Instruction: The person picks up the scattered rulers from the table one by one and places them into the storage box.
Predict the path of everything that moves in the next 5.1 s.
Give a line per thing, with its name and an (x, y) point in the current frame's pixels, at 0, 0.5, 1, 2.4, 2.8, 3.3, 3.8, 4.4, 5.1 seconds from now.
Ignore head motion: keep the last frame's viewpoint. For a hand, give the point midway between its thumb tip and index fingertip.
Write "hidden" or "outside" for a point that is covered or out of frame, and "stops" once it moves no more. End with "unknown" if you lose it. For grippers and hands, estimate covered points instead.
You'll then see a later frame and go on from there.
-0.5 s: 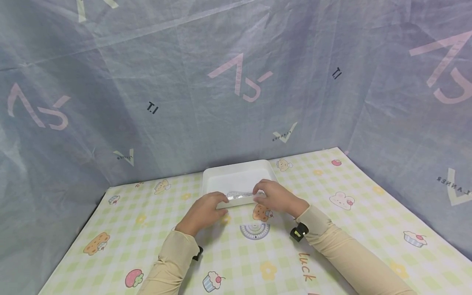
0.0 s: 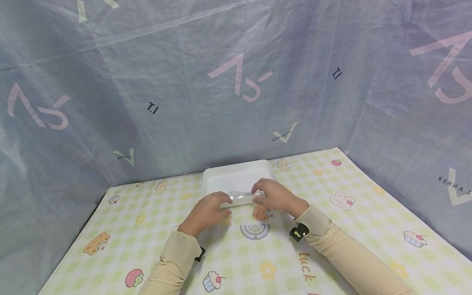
clear plastic protractor: (255, 231) (255, 231) (255, 231) (253, 232) (253, 231) (251, 229) (246, 213) (243, 201) (242, 198)
left hand: (231, 208) (239, 213) (245, 226) (245, 233) (245, 233) (247, 231) (247, 213) (242, 202) (236, 200)
right hand: (253, 197) (251, 202) (257, 224) (260, 232) (259, 231) (258, 230) (252, 215) (248, 196) (249, 197)

